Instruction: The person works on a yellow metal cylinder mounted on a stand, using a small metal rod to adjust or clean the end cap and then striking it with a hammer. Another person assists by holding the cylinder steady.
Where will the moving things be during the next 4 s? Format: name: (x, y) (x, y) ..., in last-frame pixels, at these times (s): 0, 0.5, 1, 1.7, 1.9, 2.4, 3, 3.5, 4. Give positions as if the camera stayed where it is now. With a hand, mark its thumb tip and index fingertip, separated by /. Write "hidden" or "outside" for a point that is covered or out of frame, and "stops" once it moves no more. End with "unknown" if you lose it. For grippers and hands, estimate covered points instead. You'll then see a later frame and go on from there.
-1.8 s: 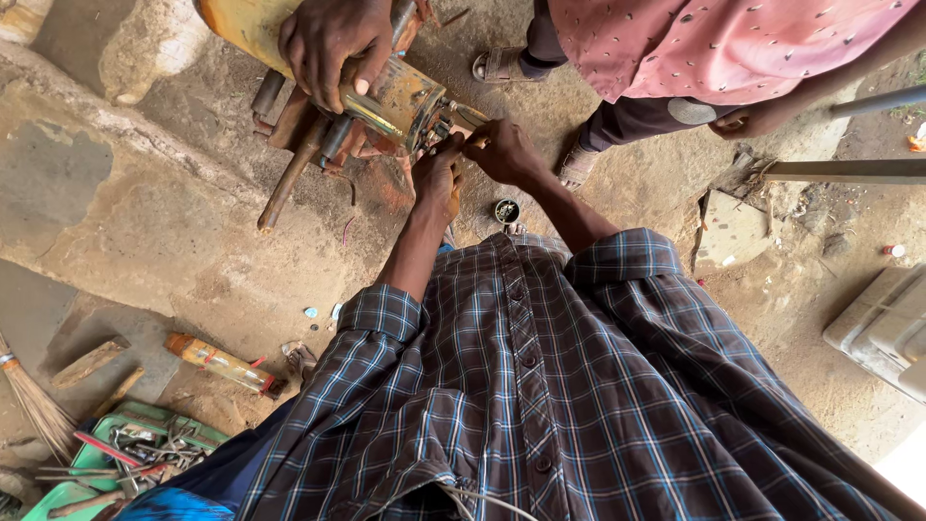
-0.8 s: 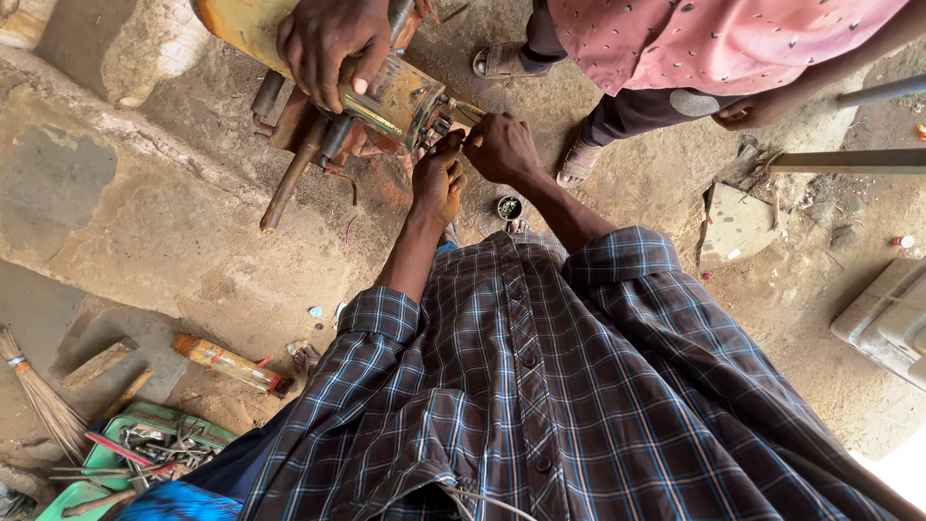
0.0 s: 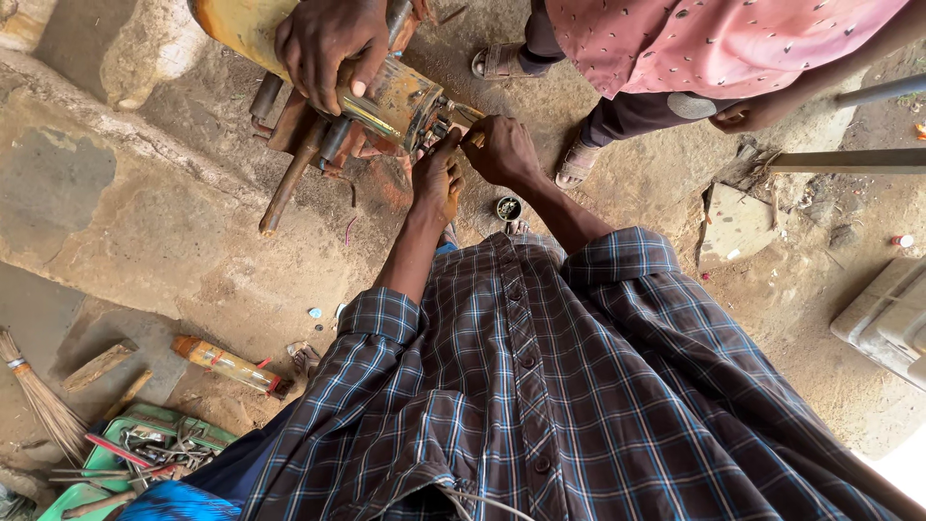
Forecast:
small L-shaped metal rod: (459, 127) (456, 136) (450, 136) (449, 133) (445, 133) (450, 134) (469, 159) (482, 159) (449, 141)
left hand: (466, 104)/(467, 116) (458, 109)/(458, 126) (457, 123)/(460, 131) (443, 117)/(435, 130) (442, 116)/(434, 128) (443, 112)/(437, 126) (463, 134)/(461, 140) (415, 174)/(422, 168) (153, 90)/(195, 133)
right hand: (448, 133)/(453, 126) (449, 143)/(453, 139) (445, 137)/(441, 130) (444, 136)/(448, 124) (441, 128)/(441, 127) (449, 127)/(450, 125) (465, 169)/(471, 156) (476, 167)/(484, 161) (410, 171)/(439, 148)

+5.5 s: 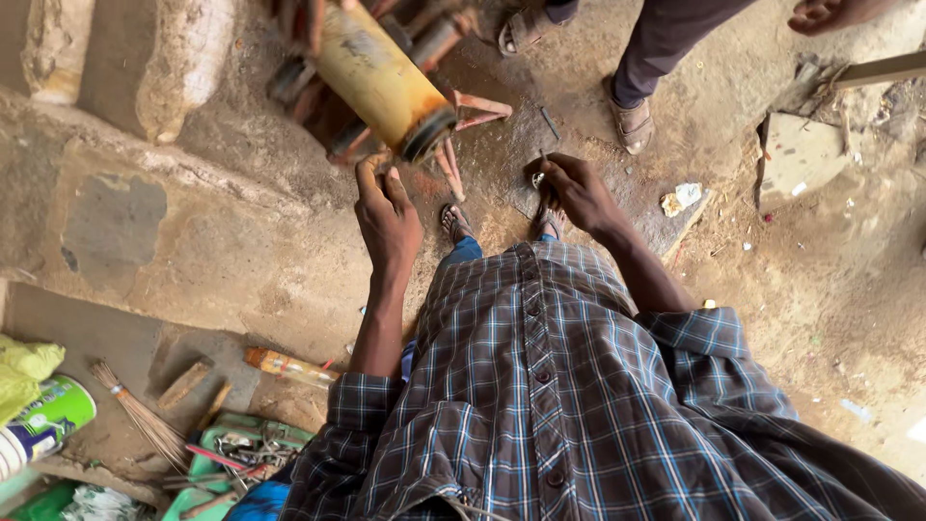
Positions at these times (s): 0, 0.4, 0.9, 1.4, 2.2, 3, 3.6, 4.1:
yellow metal cylinder: (362, 69) (351, 53) (365, 43) (361, 42) (367, 44) (359, 36) (352, 40) (349, 45)
small L-shaped metal rod: (543, 159) (554, 178) (565, 187) (517, 153) (448, 117) (460, 29) (465, 34) (451, 22)
left hand: (392, 171)/(385, 158) (429, 61)/(408, 77) (430, 54)/outside (399, 117)/(378, 51) (380, 110)/(387, 49) (434, 90)/(408, 50) (439, 87)/(413, 49) (446, 78)/(420, 49)
right hand: (547, 162)/(528, 175) (552, 164)/(543, 165) (570, 171)/(562, 165) (513, 154)/(509, 124) (458, 124)/(450, 115) (453, 17)/(451, 4) (465, 23)/(460, 7) (445, 23)/(449, 21)

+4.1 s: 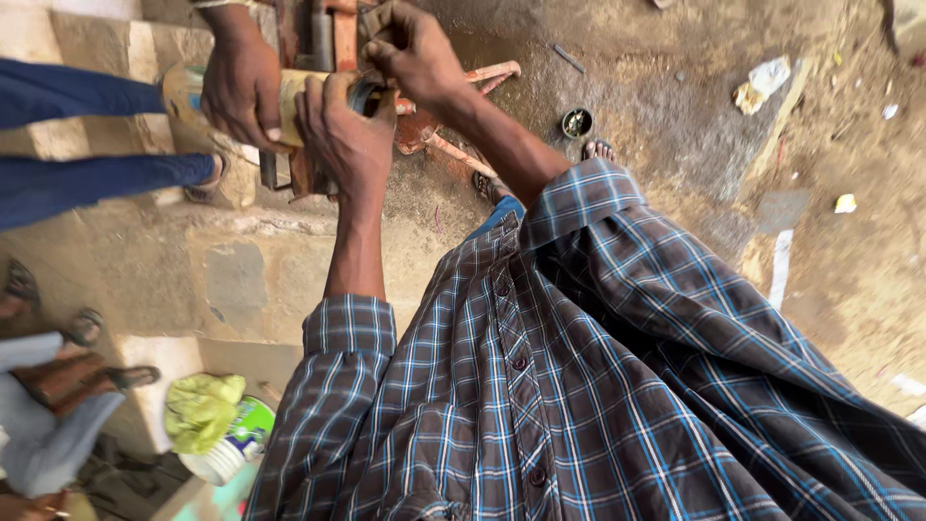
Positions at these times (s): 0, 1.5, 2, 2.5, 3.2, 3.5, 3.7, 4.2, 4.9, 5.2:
yellow metal cylinder: (278, 104) (261, 136) hidden hidden (245, 156) (222, 146) stops
small L-shaped metal rod: (368, 35) hidden hidden hidden (384, 128) (440, 124) (447, 132) (411, 83) (443, 106) (437, 49)
small dark metal fitting: hidden hidden hidden hidden hidden (398, 207) (394, 225) (417, 207) stops
left hand: (388, 89)/(347, 76) (423, 51)/(367, 34) unknown
right hand: (363, 38)/(365, 35) outside outside/(435, 7) (372, 45)/(394, 56) (393, 146)/(392, 143) (432, 138)/(449, 120) (437, 134)/(441, 123) (423, 66)/(406, 61) (445, 132)/(456, 122) (443, 40)/(437, 26)

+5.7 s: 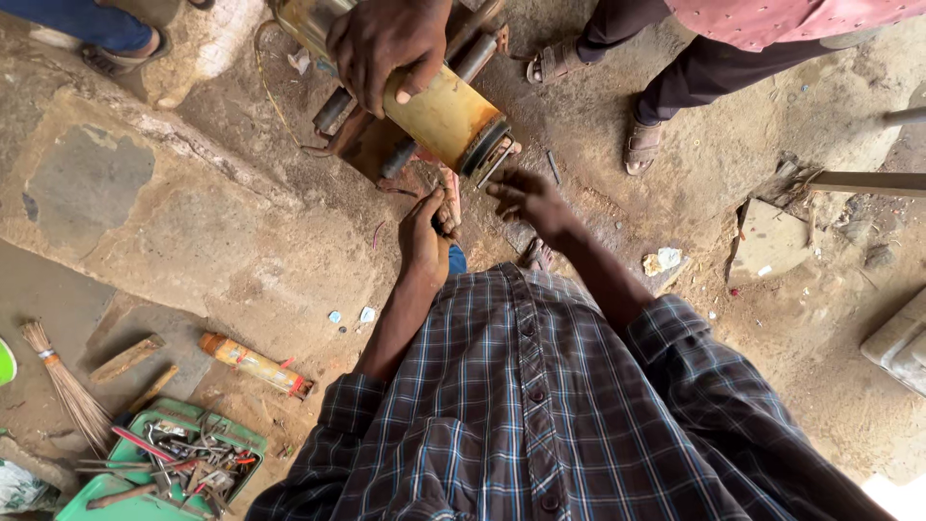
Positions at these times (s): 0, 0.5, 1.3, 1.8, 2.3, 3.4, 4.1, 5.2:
small L-shaped metal rod: (493, 168) (511, 139) (493, 153) (509, 126) (477, 158) (469, 173) (516, 122) (498, 145)
small dark metal fitting: (438, 223) (430, 226) (419, 226) (423, 225) (421, 221) (420, 221) (419, 228) (436, 224)
left hand: (436, 194)/(445, 193) (424, 195)/(435, 200) (413, 195)/(423, 196) (418, 195)/(429, 196) (417, 190)/(429, 190) (417, 192)/(427, 192) (413, 197)/(424, 198) (430, 196)/(443, 196)
right hand: (486, 195)/(480, 182) (501, 155)/(513, 135) (496, 171)/(485, 162) (538, 120)/(521, 122) (478, 202)/(465, 181) (471, 197)/(464, 188) (524, 125)/(530, 105) (522, 140)/(512, 141)

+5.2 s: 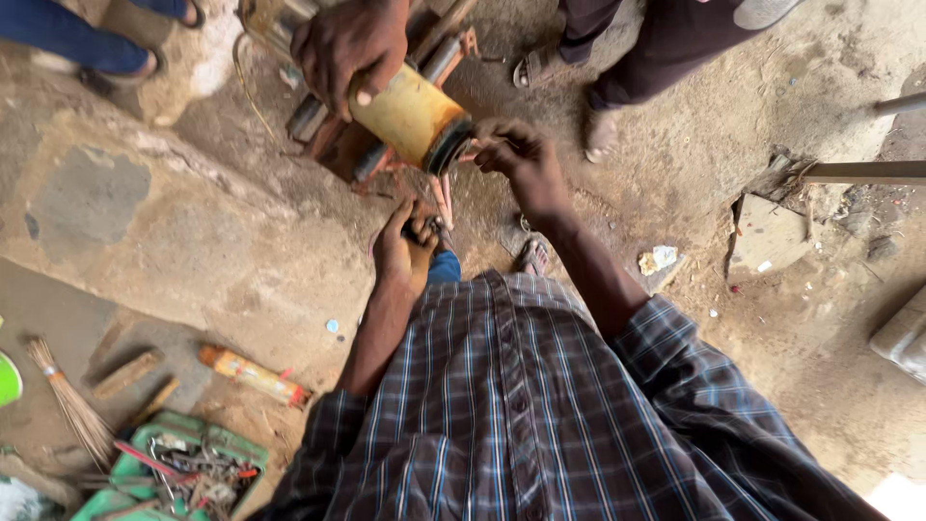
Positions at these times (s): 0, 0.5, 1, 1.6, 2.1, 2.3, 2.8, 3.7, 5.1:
small L-shaped metal rod: (472, 148) (459, 164) (485, 142) (505, 155) (499, 197) (492, 200) (488, 196) hidden hidden
small dark metal fitting: (417, 229) (436, 210) (448, 225) (441, 225) (453, 214) (442, 224) (436, 223) (417, 235) (415, 219)
left hand: (409, 201)/(423, 200) (435, 179)/(450, 180) (451, 194)/(460, 194) (440, 193)/(454, 194) (456, 184)/(464, 184) (446, 192)/(456, 191) (435, 191)/(447, 189) (422, 200)/(417, 210) (403, 188)/(423, 187)
right hand: (495, 142)/(486, 143) (475, 159)/(486, 140) (489, 142)/(491, 144) (499, 156)/(503, 155) (505, 142)/(495, 144) (482, 140)/(473, 141) (489, 131)/(488, 133) (447, 116)/(457, 114) (468, 108)/(460, 101)

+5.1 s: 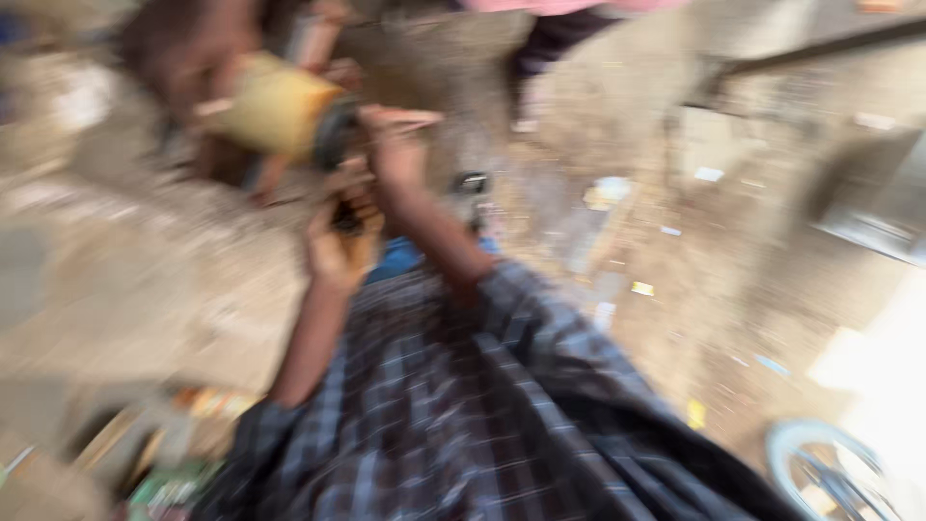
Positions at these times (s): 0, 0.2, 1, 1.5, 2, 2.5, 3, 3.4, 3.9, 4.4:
small L-shaped metal rod: hidden hidden (376, 176) (359, 177) (343, 177) (333, 170) (327, 170) (318, 177) (321, 180) (327, 179)
small dark metal fitting: (347, 217) (341, 222) (341, 236) hidden hidden hidden hidden hidden hidden hidden
left hand: (326, 189)/(346, 183) (317, 193)/(337, 194) (325, 192)/(340, 209) (353, 209)/(354, 213) (338, 196)/(337, 199) (325, 177)/(322, 181) (330, 184)/(320, 185) (314, 194)/(308, 201) (306, 187)/(327, 215) (307, 209)/(329, 222)
right hand: (364, 92)/(356, 85) (360, 101)/(354, 96) (377, 182)/(361, 170) (374, 175)/(371, 171) (338, 151)/(342, 161) (330, 146)/(329, 151) (325, 152)/(324, 155) (316, 152)/(321, 160) (324, 155)/(330, 162) (324, 186)/(330, 192)

